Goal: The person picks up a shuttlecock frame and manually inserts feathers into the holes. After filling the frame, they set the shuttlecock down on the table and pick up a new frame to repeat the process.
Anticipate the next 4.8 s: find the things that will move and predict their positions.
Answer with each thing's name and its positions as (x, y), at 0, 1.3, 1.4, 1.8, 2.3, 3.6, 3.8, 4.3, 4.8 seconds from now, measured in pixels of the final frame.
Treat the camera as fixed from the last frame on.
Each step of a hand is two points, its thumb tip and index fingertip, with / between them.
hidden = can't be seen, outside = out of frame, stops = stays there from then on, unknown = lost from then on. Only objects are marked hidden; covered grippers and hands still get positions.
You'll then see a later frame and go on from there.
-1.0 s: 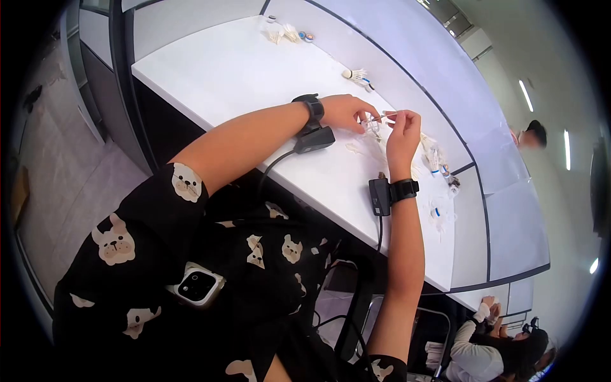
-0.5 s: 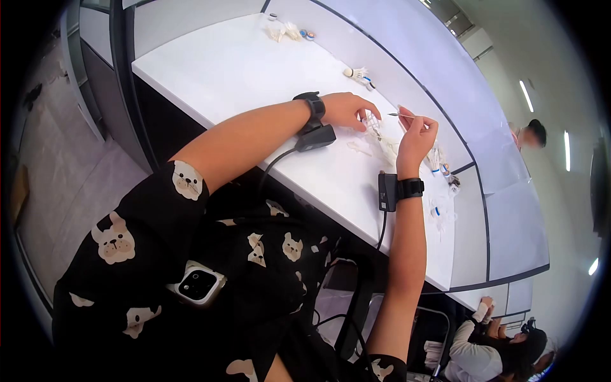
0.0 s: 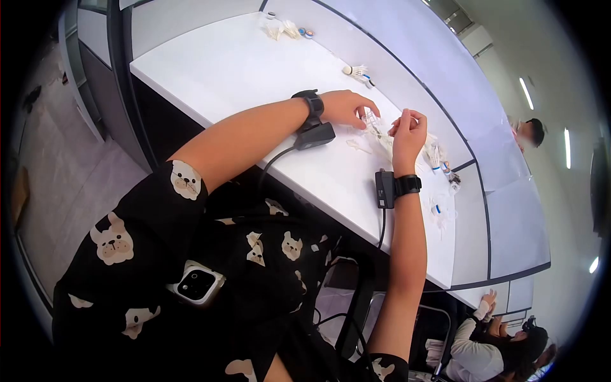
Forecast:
single white feather: (402, 118) (386, 122) (382, 125) (379, 129) (377, 128) (376, 125) stops
right hand: (405, 112)/(405, 114) (393, 118)/(389, 111) (390, 119)/(390, 110) (386, 122)/(390, 111) (384, 123)/(389, 110) (382, 127)/(383, 113) (381, 128)/(382, 114) (379, 125)/(380, 111) (379, 126)/(381, 108)

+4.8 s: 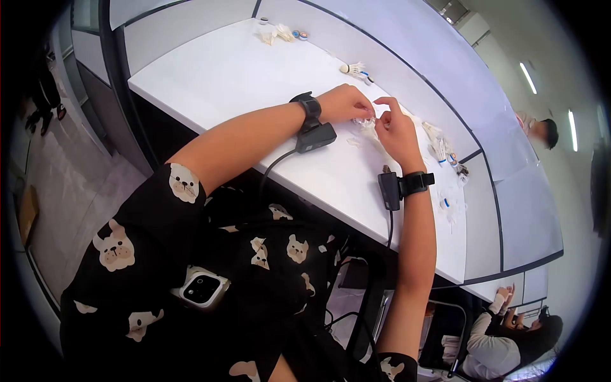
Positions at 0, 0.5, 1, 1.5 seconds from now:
right hand: (379, 122)/(378, 104) (379, 119)/(384, 117) stops

